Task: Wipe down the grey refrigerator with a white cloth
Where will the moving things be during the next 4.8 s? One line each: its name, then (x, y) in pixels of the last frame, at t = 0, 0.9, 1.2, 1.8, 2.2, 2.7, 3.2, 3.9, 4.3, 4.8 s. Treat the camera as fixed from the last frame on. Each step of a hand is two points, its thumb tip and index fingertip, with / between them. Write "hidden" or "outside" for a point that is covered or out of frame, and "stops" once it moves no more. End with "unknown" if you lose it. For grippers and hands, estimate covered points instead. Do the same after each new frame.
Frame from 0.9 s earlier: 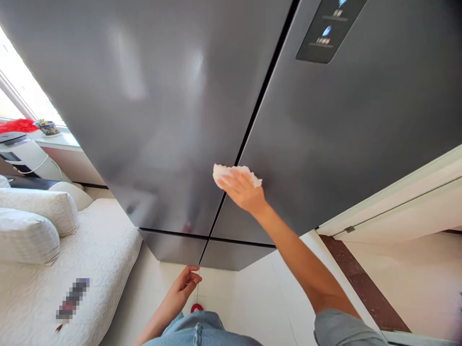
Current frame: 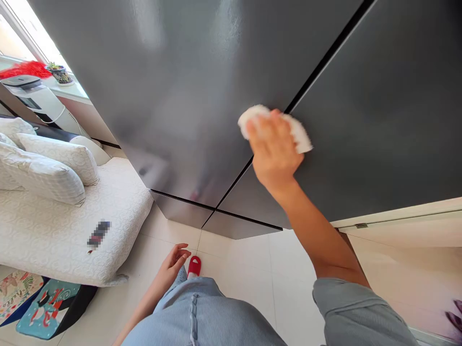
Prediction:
white cloth: (274, 127) (283, 172) (256, 167) (253, 165) (255, 162) (253, 173) (261, 177) (259, 178) (258, 177) (252, 170)
left hand: (188, 252)/(188, 248) (243, 196)/(249, 185) (220, 203)/(223, 199) (186, 237)/(186, 233) (179, 244)/(179, 240) (178, 245)/(180, 240) (231, 180)/(241, 162) (231, 178)/(240, 161) (230, 177)/(239, 161) (202, 222)/(193, 232)
right hand: (247, 143)/(235, 134) (267, 179)/(286, 157) (238, 168)/(240, 158) (240, 170)/(236, 163) (244, 168)/(239, 160) (242, 169)/(237, 163) (247, 179)/(247, 172) (246, 178)/(244, 171) (247, 179)/(243, 172) (232, 174)/(225, 166)

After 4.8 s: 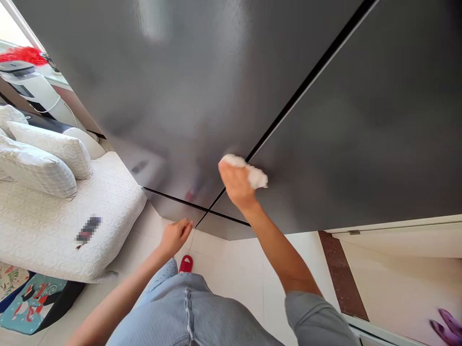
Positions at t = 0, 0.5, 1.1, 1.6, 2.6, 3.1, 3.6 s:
white cloth: (246, 171) (270, 160) (246, 191) (263, 181) hidden hidden (210, 241)
left hand: (192, 222)/(183, 232) (163, 260)/(154, 273) (175, 258)/(166, 265) (179, 261)/(169, 270) (179, 262)/(167, 274) (150, 220)/(170, 202) (198, 241)/(192, 196)
right hand: (226, 175)/(219, 165) (253, 172)/(248, 162) (237, 188)/(228, 184) (249, 183)/(241, 174) unknown

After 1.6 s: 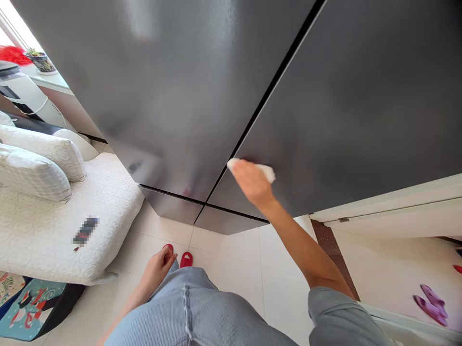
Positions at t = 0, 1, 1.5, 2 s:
white cloth: (253, 170) hidden hidden (205, 219)
left hand: (177, 252)/(168, 261) (178, 252)/(166, 265) (149, 206)/(167, 192) (194, 216)/(187, 182)

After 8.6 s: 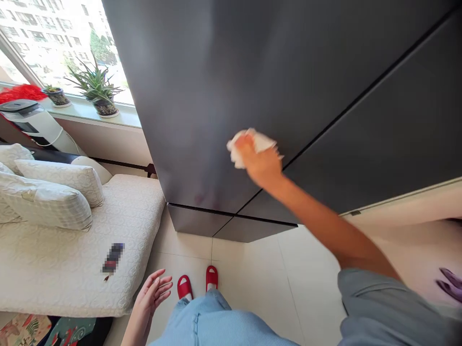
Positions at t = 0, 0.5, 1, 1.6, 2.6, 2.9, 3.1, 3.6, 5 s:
white cloth: (253, 147) (271, 165) (260, 172) (277, 172) (319, 95) (289, 143) (292, 141) (311, 111) (313, 103)
left hand: (162, 275)/(163, 271) (164, 289)/(164, 286) (189, 293)/(186, 287) (248, 246)/(242, 240) (324, 106)/(332, 76) (291, 149)/(295, 136) (291, 149)/(299, 137) (301, 126)/(318, 107) (313, 110)/(322, 92)
right hand: (244, 152)/(237, 137) (258, 172)/(250, 164) (258, 176)/(246, 167) (272, 177)/(260, 163) (325, 182)/(362, 174) (324, 182)/(362, 176) (325, 183)/(363, 177) (324, 184)/(361, 177) (321, 183)/(358, 176)

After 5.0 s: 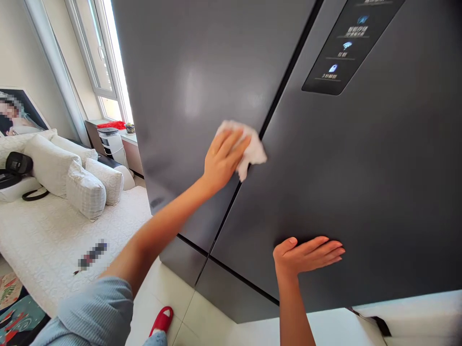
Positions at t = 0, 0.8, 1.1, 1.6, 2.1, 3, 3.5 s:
white cloth: (243, 146) (260, 109) (263, 61) (271, 65) (248, 103) (235, 175) (244, 158)
left hand: (241, 151)/(252, 140) (257, 112)/(264, 96) (251, 80)/(257, 54) (268, 72)/(283, 44) (243, 120)/(253, 99) (228, 186)/(234, 174) (238, 171)/(244, 157)

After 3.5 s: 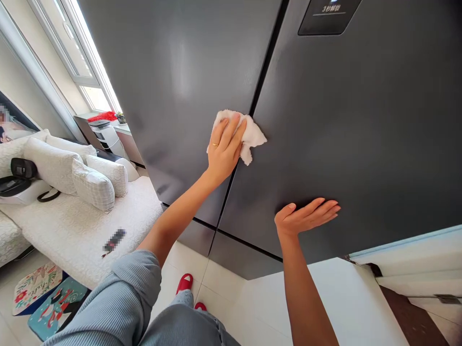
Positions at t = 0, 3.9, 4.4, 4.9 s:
white cloth: (240, 133) (220, 165) (223, 173) (234, 155)
left hand: (236, 148)/(241, 132) (221, 162)/(227, 152) (226, 170)/(231, 162) (233, 159)/(241, 147)

